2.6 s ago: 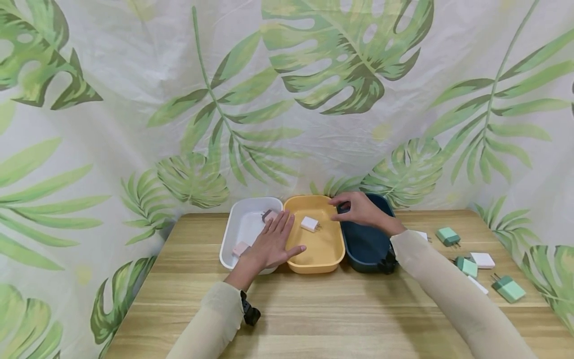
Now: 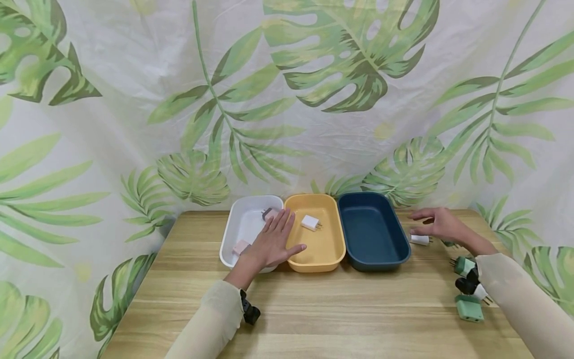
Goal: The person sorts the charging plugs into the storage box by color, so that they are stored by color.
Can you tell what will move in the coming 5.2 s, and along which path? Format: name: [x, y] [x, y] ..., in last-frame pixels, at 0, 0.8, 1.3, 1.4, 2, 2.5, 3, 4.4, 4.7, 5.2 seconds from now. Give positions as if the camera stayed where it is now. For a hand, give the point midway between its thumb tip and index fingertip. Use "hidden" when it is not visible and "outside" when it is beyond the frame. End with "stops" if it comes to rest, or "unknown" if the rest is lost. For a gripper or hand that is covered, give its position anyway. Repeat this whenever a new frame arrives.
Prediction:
white charging plug: [420, 239] [419, 235] [419, 236] [419, 236] [420, 235] [421, 228] [418, 220] [372, 215] [362, 215] [350, 217]
right hand: [396, 223] [401, 235] [400, 236] [400, 237] [401, 236] [402, 228] [398, 219] [356, 216] [346, 216] [333, 218]

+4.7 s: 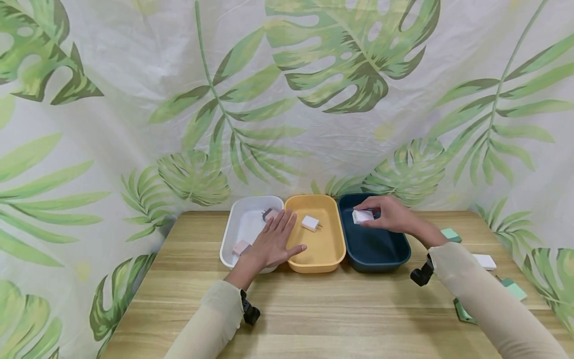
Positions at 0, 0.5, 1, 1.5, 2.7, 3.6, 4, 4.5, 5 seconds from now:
white charging plug: [362, 215] [351, 217] [338, 219] [328, 222] [318, 241] stops
right hand: [346, 216] [333, 218] [321, 220] [312, 223] [309, 225] [327, 226] [340, 228] [358, 232] [377, 238]

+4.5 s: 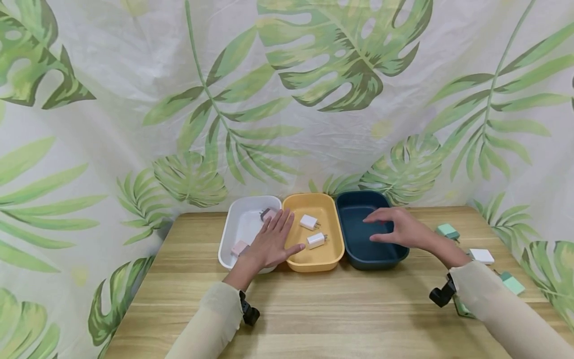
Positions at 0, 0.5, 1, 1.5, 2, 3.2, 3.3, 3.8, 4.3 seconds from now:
right hand: [355, 230] [375, 236] [398, 242] [421, 255] [438, 266] [455, 279] stops

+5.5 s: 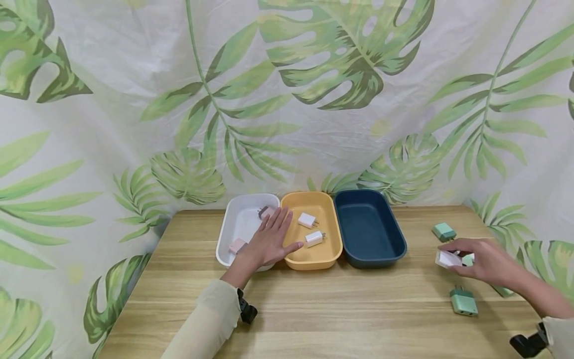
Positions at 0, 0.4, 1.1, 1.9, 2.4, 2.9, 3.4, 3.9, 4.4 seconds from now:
white charging plug: [448, 259] [434, 253] [406, 245] [373, 241] [353, 237] [337, 234] [326, 238] [325, 242] [315, 255]
right hand: [432, 258] [417, 252] [390, 245] [358, 240] [338, 236] [321, 235] [312, 237] stops

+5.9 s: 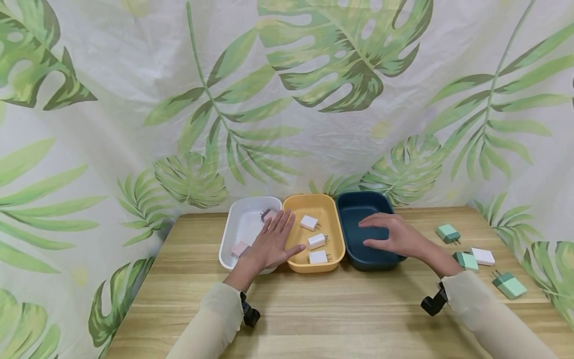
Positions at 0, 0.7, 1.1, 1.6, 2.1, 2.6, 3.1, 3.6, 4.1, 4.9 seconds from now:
right hand: [350, 235] [373, 233] [386, 232] [400, 233] [418, 235] [439, 239] [453, 246] [458, 254] stops

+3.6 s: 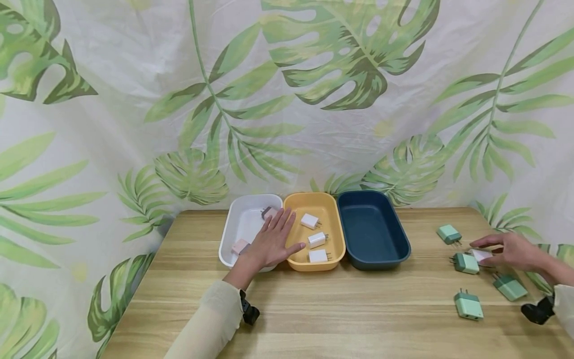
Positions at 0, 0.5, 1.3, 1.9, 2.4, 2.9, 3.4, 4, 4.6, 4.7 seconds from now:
white charging plug: [482, 256] [481, 255] [482, 254] [484, 245] [472, 238] [452, 230] [431, 228] [404, 227] [381, 224] [376, 224]
right hand: [459, 255] [461, 257] [461, 255] [462, 244] [450, 237] [432, 231] [410, 228] [385, 227] [363, 224] [359, 224]

